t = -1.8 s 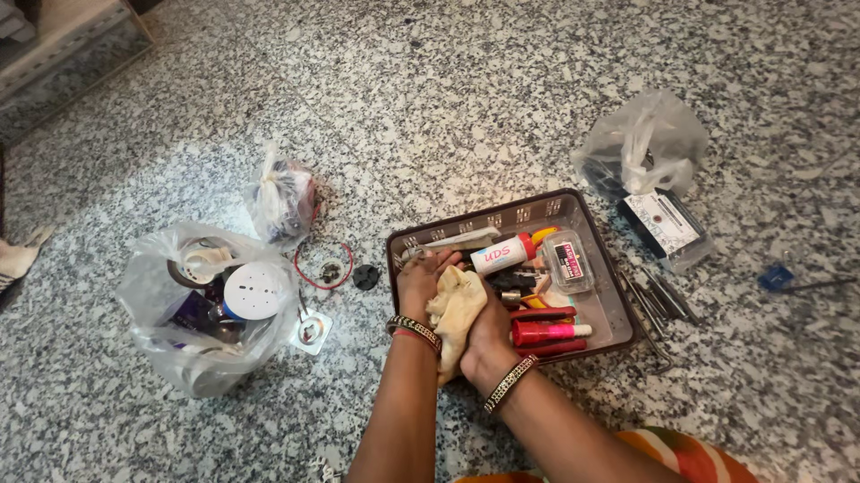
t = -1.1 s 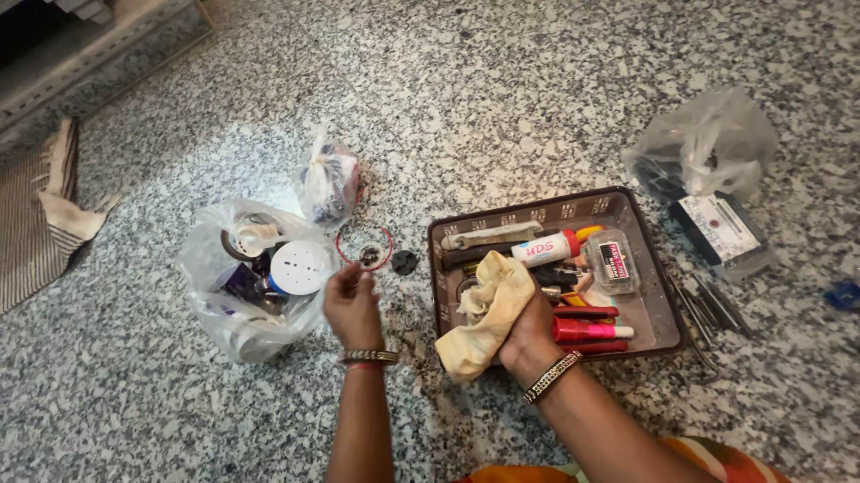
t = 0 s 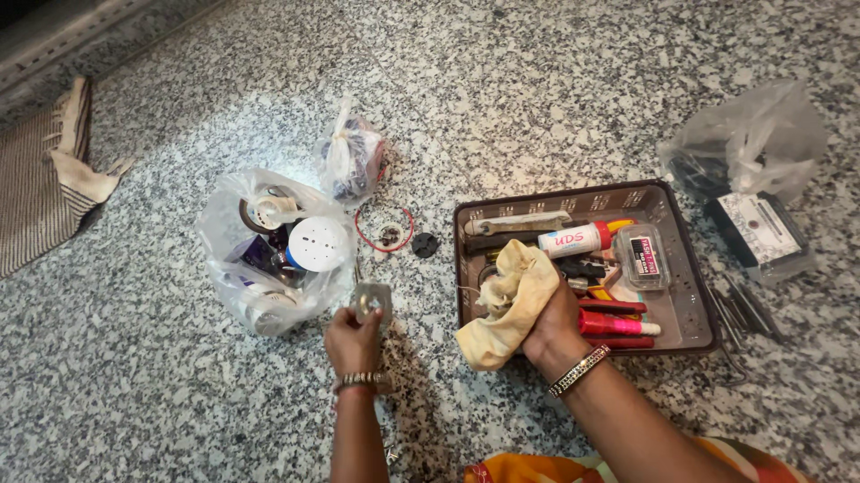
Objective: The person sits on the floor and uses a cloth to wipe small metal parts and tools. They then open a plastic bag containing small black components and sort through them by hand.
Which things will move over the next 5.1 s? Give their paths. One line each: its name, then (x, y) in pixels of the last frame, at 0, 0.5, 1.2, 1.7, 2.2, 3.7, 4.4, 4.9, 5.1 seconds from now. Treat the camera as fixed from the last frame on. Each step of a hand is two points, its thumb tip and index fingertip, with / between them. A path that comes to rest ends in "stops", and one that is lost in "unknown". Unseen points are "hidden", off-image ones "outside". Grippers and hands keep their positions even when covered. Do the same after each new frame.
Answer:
pale yellow cloth: (508, 306) (482, 271) (513, 302) (474, 304) (473, 302) (493, 347) (474, 305) (472, 359) (474, 359)
square metal plate: (372, 303) (405, 302) (472, 300) hidden hidden (505, 245) stops
left hand: (379, 311)/(371, 317) (450, 292)/(457, 288) (441, 294)/(449, 289) (419, 283)/(473, 261) (425, 291)/(466, 265) (424, 227)/(438, 215) (464, 321)/(448, 307) (420, 286)/(419, 283) (428, 265)/(413, 256)
right hand: (533, 251)/(516, 258) (486, 274)/(489, 250) (530, 241)/(506, 235) (460, 287)/(465, 285) (462, 284)/(476, 285) (495, 283)/(474, 287) (491, 268)/(469, 254) (462, 331)/(460, 318) (459, 329)/(458, 319)

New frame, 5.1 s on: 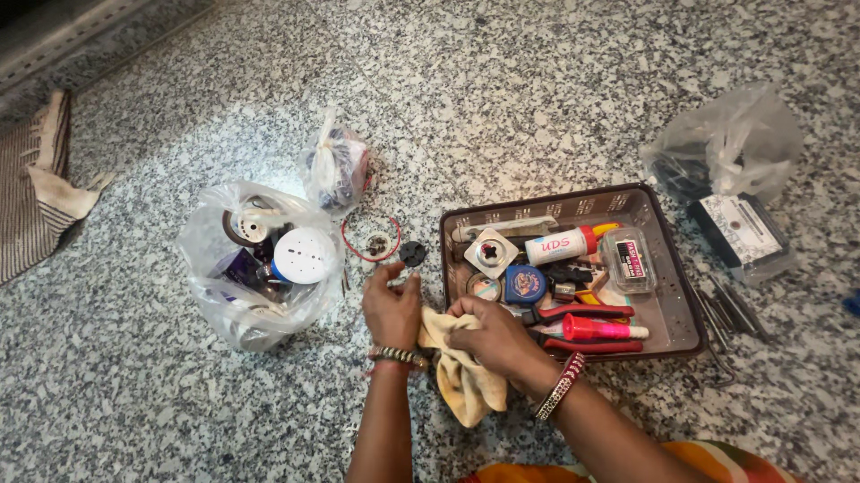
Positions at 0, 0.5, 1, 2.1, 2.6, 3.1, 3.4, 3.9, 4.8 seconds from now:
pale yellow cloth: (462, 369) (464, 370) (464, 344) (474, 303) (465, 330) (461, 305) (494, 298) (460, 301) (457, 309)
round black plastic part: (413, 254) (421, 266) (390, 310) (453, 299) (434, 311) (434, 308) (435, 306) (438, 303) (428, 311)
left hand: (415, 274)/(399, 266) (435, 278)/(422, 266) (400, 308)/(393, 309) (466, 319)/(457, 315) (415, 307)/(421, 300) (435, 304)/(441, 280) (412, 309)/(428, 279) (433, 310)/(440, 278) (435, 315)/(425, 285)
right hand: (447, 339)/(446, 328) (445, 337)/(447, 325) (460, 303)/(457, 295) (464, 282)/(464, 278) (456, 294)/(445, 282) (458, 295)/(459, 282) (499, 259)/(503, 257) (452, 300)/(454, 285) (461, 305)/(453, 293)

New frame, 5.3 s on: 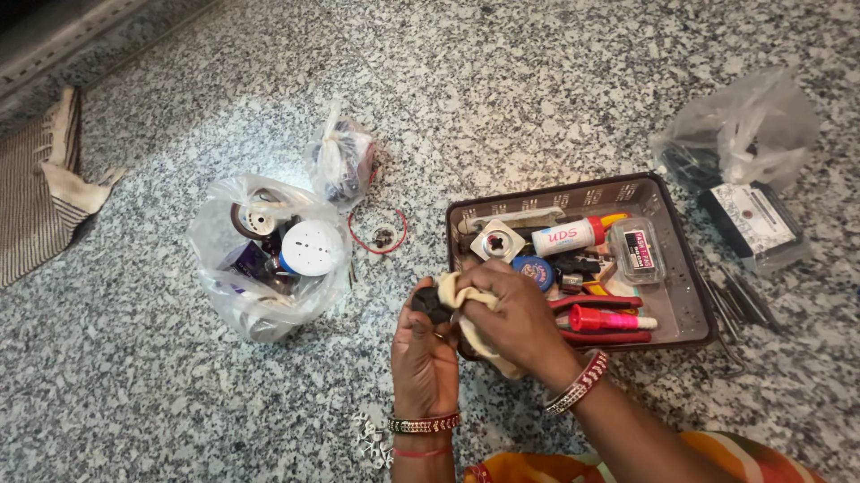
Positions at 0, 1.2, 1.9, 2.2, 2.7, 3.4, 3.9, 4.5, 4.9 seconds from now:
pale yellow cloth: (470, 309) (464, 298) (498, 317) (501, 320) (499, 318) (516, 286) (490, 307) (493, 310) (499, 336)
round black plastic part: (431, 305) (431, 304) (467, 289) (469, 289) (467, 280) (457, 290) (459, 286) (462, 282) (485, 264)
left hand: (412, 312)/(424, 279) (440, 296)/(442, 294) (470, 287)/(469, 293) (473, 287)/(470, 293) (472, 283)/(457, 262) (443, 287)/(466, 275) (463, 291)/(473, 275) (464, 297)/(457, 270) (482, 273)/(463, 240)
right hand: (468, 305)/(461, 290) (458, 302)/(458, 283) (479, 278)/(493, 280) (478, 277)/(497, 287) (483, 272)/(485, 282) (534, 237)/(519, 248) (475, 282)/(476, 271) (478, 274)/(473, 280) (480, 280)/(480, 286)

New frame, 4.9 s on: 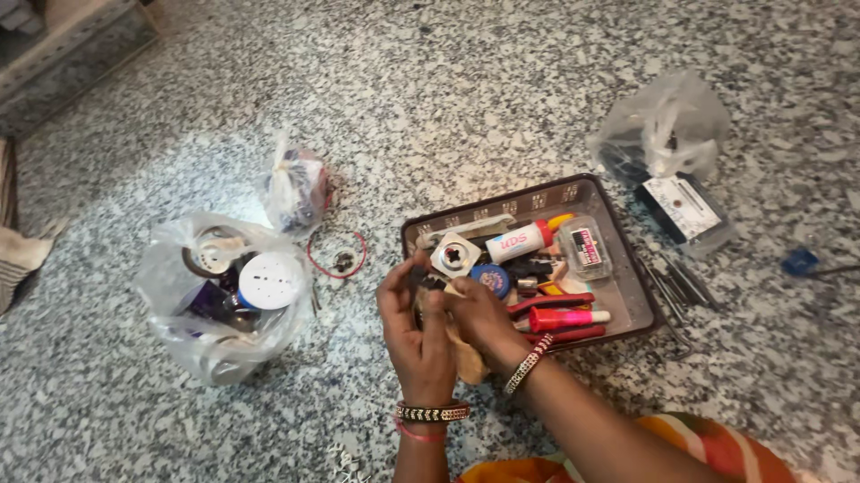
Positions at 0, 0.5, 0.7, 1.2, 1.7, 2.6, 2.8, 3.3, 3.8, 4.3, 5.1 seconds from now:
pale yellow cloth: (464, 349) (436, 323) (440, 322) (442, 322) (445, 324) (472, 331) (458, 322) (454, 326) (454, 328) (452, 326) (454, 290)
round black plastic part: (433, 283) (572, 281) (575, 286) hidden hidden (561, 284) stops
red wire: (337, 276) (337, 276) (337, 276) (337, 276) (337, 276) (337, 276) (337, 276) (343, 280) (342, 294) (324, 292) (445, 289)
left hand: (431, 291)/(410, 261) (592, 304)/(574, 274) (588, 308)/(576, 279) (582, 303)/(561, 268) (579, 316)/(569, 297) (450, 254)/(446, 241) (392, 282)/(380, 273) (392, 301)/(359, 263) (375, 299)/(372, 300) (337, 290)/(337, 295) (442, 310)/(447, 307)
right hand: (440, 296)/(441, 301) (438, 300)/(453, 298) (436, 296)/(444, 298) (444, 297)/(445, 301) (442, 297)/(440, 301) (458, 269)/(452, 276) (452, 273)/(445, 276) (447, 280)/(438, 282) (447, 280)/(439, 283) (446, 277)/(437, 280) (449, 288)/(441, 280)

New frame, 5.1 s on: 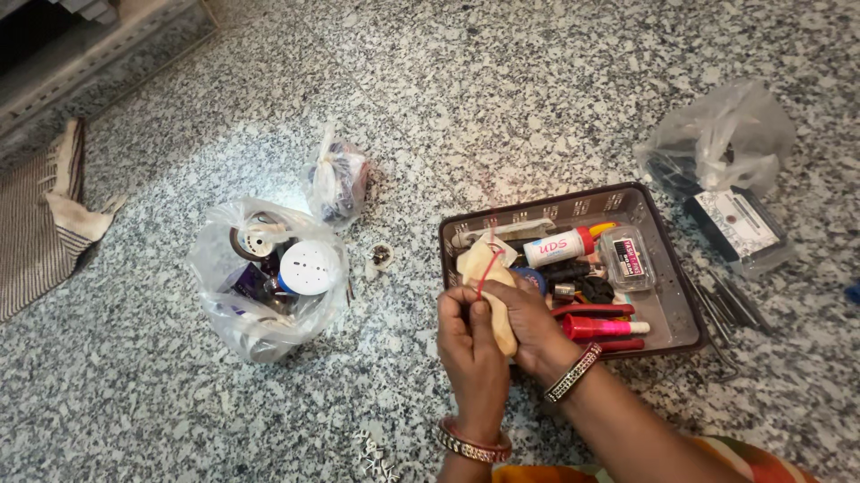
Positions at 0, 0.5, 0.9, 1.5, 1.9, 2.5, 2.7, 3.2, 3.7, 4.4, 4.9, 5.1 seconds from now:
pale yellow cloth: (489, 284) (521, 288) (553, 267) (596, 237) (555, 234) (577, 226) (628, 221) (552, 242) (509, 271) (517, 261) (517, 263) (511, 267)
red wire: (482, 282) (494, 345) (478, 339) (422, 348) (461, 330) (483, 332) (461, 321) (504, 325) (498, 314) (491, 301) stops
left hand: (479, 303)/(483, 300) (462, 350)/(473, 350) (414, 351)/(419, 351) (360, 350)/(366, 356) (415, 327)/(420, 327) (445, 337)/(449, 336) (414, 326)/(419, 326) (472, 292)/(482, 299) (497, 290)/(494, 277) (464, 303)/(442, 268) (479, 308)/(445, 274) (476, 311)/(442, 278)
right hand: (484, 282)/(476, 274) (522, 247)/(518, 249) (568, 227)/(558, 230) (612, 204)/(631, 196) (566, 218)/(578, 198) (579, 211)/(598, 195) (643, 199)/(667, 179) (570, 215)/(554, 202) (497, 260)/(496, 237) (507, 253)/(526, 228) (508, 249)/(518, 229) (507, 246)/(508, 233)

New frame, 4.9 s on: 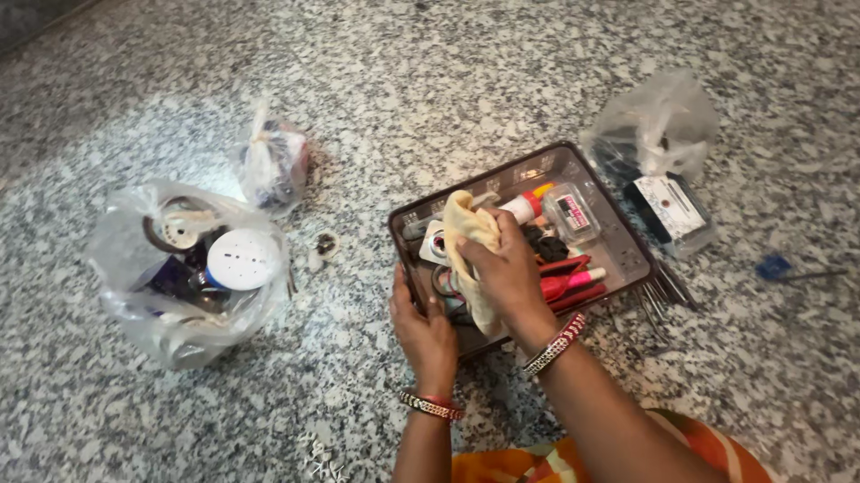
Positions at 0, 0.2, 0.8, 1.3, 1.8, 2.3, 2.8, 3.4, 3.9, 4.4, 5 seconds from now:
pale yellow cloth: (470, 252) (464, 257) (469, 268) (474, 248) (489, 239) (491, 233) (482, 256) (436, 304) (403, 370) (402, 405) (416, 393)
left hand: (431, 298)/(396, 264) (428, 302)/(393, 268) (425, 308)/(388, 272) (428, 299)/(391, 261) (442, 294)/(417, 258) (446, 291)/(414, 257) (512, 447)/(514, 418) (357, 405)/(357, 390) (295, 440)/(286, 427) (339, 428)/(298, 420) (269, 395)/(260, 406)
right hand: (462, 238)/(472, 217) (461, 235)/(462, 221) (478, 228)/(468, 225) (477, 226)/(488, 212) (495, 221)/(508, 206) (497, 215)/(508, 201) (484, 225)/(486, 220) (426, 280)/(426, 273) (387, 361)/(387, 357) (381, 396)/(385, 387) (388, 381)/(397, 377)

